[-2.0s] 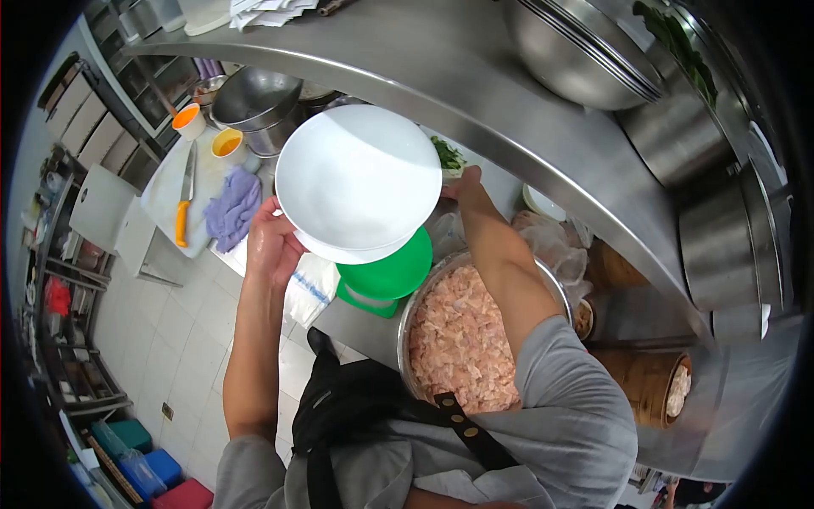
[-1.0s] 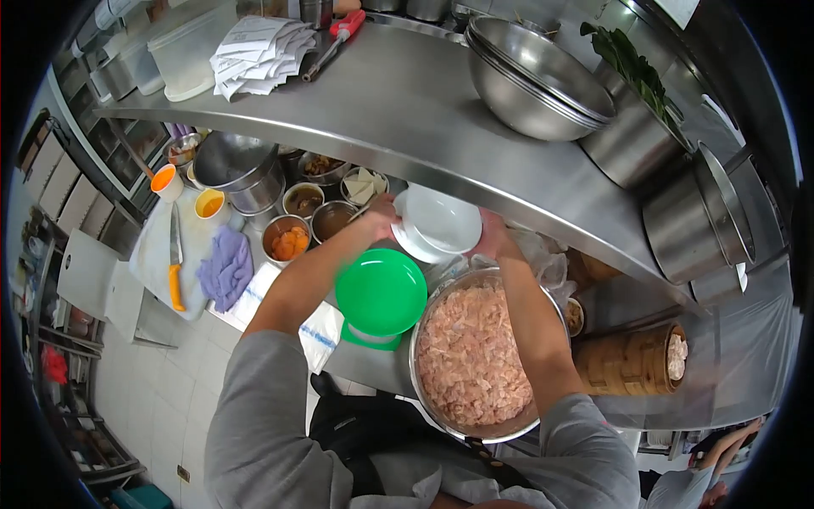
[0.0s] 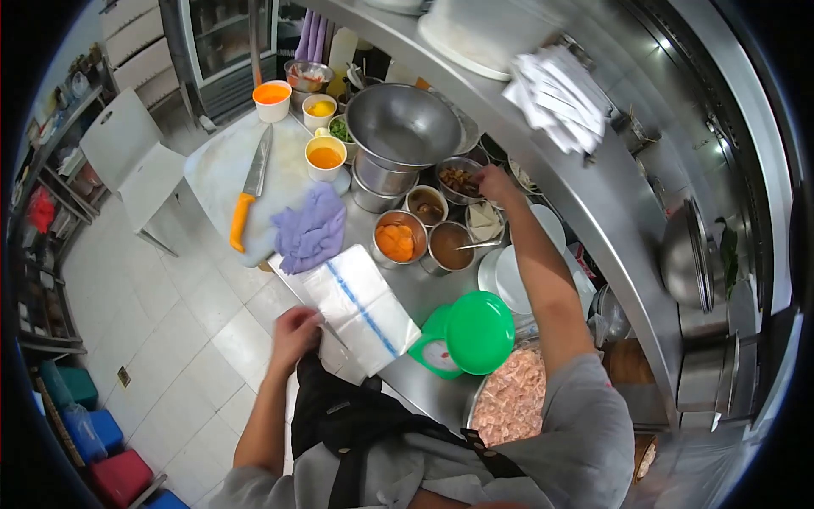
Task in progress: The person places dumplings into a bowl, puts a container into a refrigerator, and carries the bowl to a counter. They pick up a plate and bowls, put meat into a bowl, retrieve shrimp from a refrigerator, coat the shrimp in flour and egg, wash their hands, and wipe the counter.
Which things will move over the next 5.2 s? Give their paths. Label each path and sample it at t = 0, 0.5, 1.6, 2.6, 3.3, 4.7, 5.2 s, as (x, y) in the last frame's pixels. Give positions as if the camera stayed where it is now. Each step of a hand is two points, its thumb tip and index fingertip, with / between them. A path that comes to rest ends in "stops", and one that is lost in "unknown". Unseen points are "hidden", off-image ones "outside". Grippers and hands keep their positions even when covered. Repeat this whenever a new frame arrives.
purple cloth: (309, 229) (309, 229) (309, 229) (309, 229) (315, 229) (290, 278) (328, 235)
brown mushroom pieces: hidden hidden hidden (537, 275) (505, 275) stops
left hand: (314, 315)/(315, 310) (236, 427)/(238, 426) (234, 399)/(232, 401) unknown
right hand: (482, 183)/(474, 176) (479, 186)/(475, 182) (466, 183)/(472, 176) (536, 266)/(536, 269) (556, 243)/(562, 230) (323, 387)/(335, 381) (417, 364)/(425, 364)

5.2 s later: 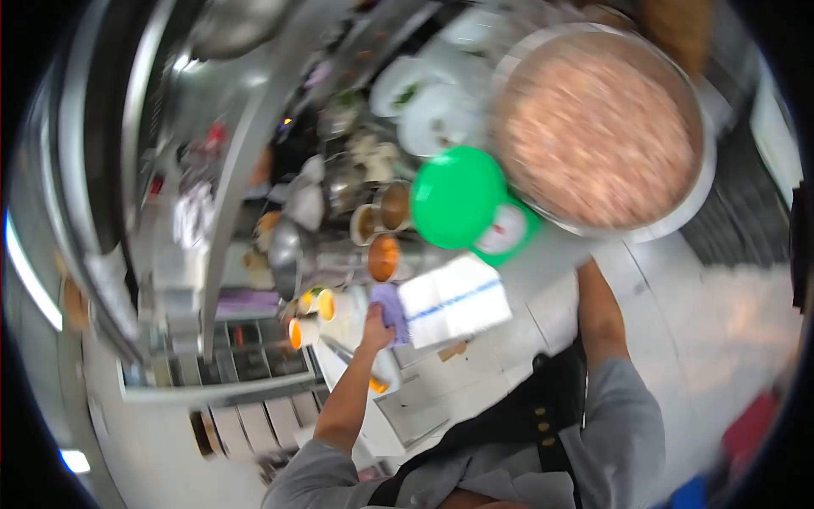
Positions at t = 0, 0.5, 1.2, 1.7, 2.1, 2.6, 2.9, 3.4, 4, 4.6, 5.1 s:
square white dish: hidden hidden (616, 368) (606, 357) (537, 235) (493, 39) (472, 24) (468, 27) (461, 28) (469, 29) (469, 29)
left hand: (392, 322)/(381, 302) (391, 317)/(381, 299) (391, 317)/(381, 305) (407, 315)/(420, 297) (450, 289)/(465, 245) (509, 229)/(516, 192) (564, 315)/(549, 282) (611, 435)/(613, 435) (631, 431)/(632, 429) (586, 221)/(579, 213) (598, 252)/(597, 248)
right hand: (563, 229)/(566, 218) (574, 227)/(578, 216) (622, 393)/(635, 376) (625, 384)/(640, 357) (574, 242)/(577, 190) (511, 28)/(498, 23) (468, 12)/(468, 13) (467, 24)/(469, 11) (479, 37)/(465, 33) (512, 33)/(506, 24) (505, 59)/(501, 47)

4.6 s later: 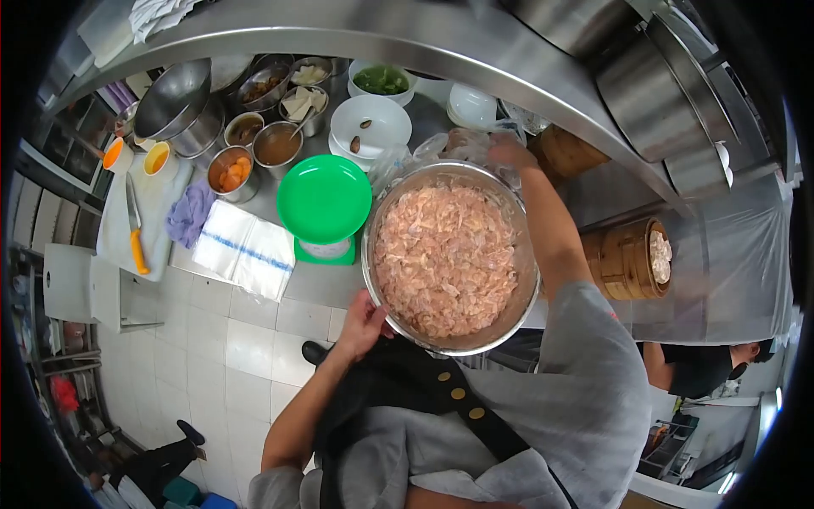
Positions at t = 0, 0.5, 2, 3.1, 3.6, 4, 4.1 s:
left hand: (388, 303)/(388, 294) (378, 324)/(378, 320) (174, 386)/(164, 380) (77, 209)/(82, 209) unknown
right hand: (486, 150)/(491, 140) (458, 149)/(468, 140) (120, 304)/(114, 303) (81, 200)/(76, 197) (89, 121)/(89, 117) (133, 74)/(131, 75) (138, 58)/(135, 57)

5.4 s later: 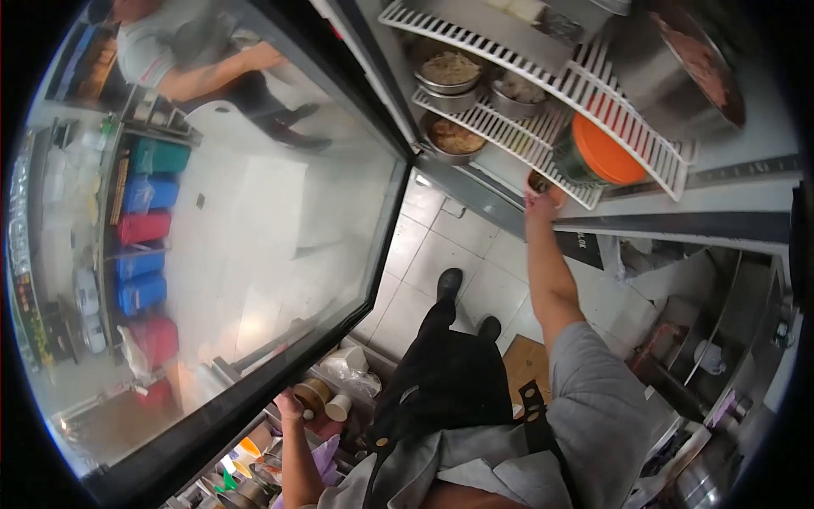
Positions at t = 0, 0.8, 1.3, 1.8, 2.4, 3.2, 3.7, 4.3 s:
glass refrigerator door: (216, 242) (217, 286) (665, 49) stops
pink basket of shrimp: (544, 188) (617, 422) (603, 495) (604, 507) outside (595, 501) (584, 485) (576, 468)
left hand: (290, 383)/(283, 364) (597, 434)/(610, 408) (586, 497)/(609, 465) outside/(612, 485) outside/(593, 480) (585, 502)/(607, 470) (564, 476)/(592, 451) (544, 464)/(573, 439)
right hand: (543, 185)/(548, 184) (599, 448)/(600, 441) outside outside unknown

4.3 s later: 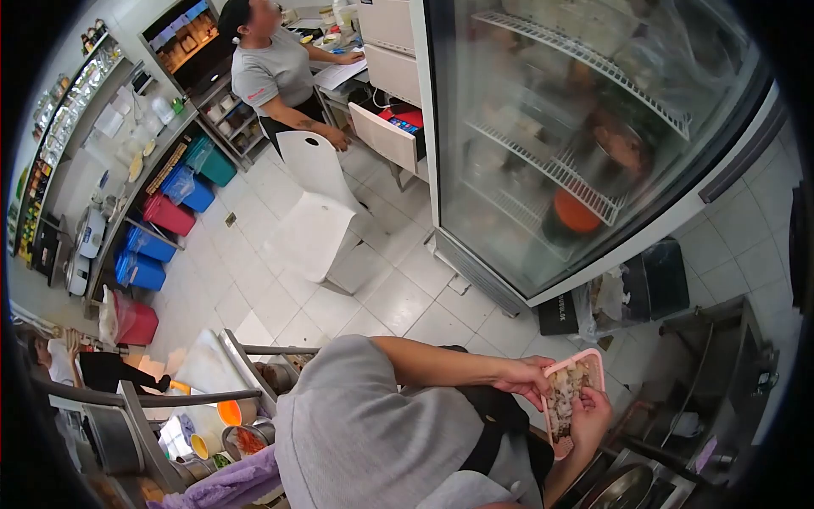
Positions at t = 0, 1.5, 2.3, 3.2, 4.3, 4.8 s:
pink basket of shrimp: (572, 400) (567, 373) (583, 398) (594, 381) (644, 391) (617, 401)
raw peeled shrimp: hidden hidden hidden (626, 382) (709, 419) (620, 398)
left hand: (546, 390)/(565, 376) (544, 365)/(561, 356) (562, 381)/(579, 373) (574, 362)/(585, 359) (620, 406)/(619, 381) (588, 419)/(594, 393)
right hand: (577, 398)/(583, 388) (575, 379)/(578, 374) (586, 400)/(589, 395) (629, 395)/(634, 393) (713, 429)/(726, 418) (636, 405)/(636, 395)

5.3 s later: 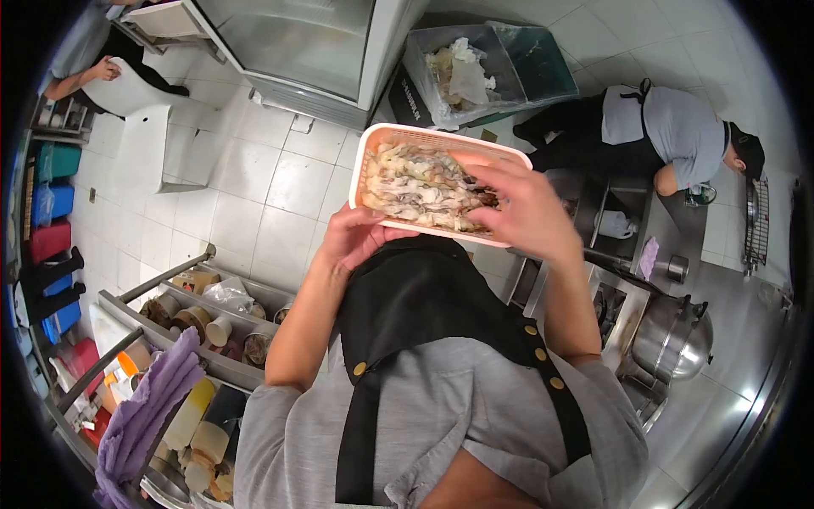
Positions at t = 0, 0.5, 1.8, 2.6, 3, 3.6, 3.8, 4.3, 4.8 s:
pink basket of shrimp: (440, 185) (451, 190) (429, 190) (427, 196) (433, 199) (440, 203) (443, 210) (499, 258) (507, 267)
raw peeled shrimp: hidden (472, 174) (404, 181) hidden hidden hidden hidden hidden hidden
raw peeled shrimp: hidden hidden hidden hidden hidden (418, 198) (416, 198) (559, 327) (580, 420)
left hand: (380, 210)/(399, 176) (400, 207)/(414, 183) (405, 228)/(400, 190) (399, 243)/(391, 197) (407, 245)/(395, 201) (366, 234)/(379, 189) (366, 237)/(380, 191) (418, 293)/(428, 239) (424, 317)/(433, 257)
right hand: (480, 196)/(475, 169) (486, 177)/(489, 170) (423, 168)/(413, 154) (432, 197)/(422, 181) (433, 201)/(431, 177) (428, 200)/(424, 182) (432, 199)/(421, 185) (597, 322)/(578, 303) (622, 416)/(616, 414)

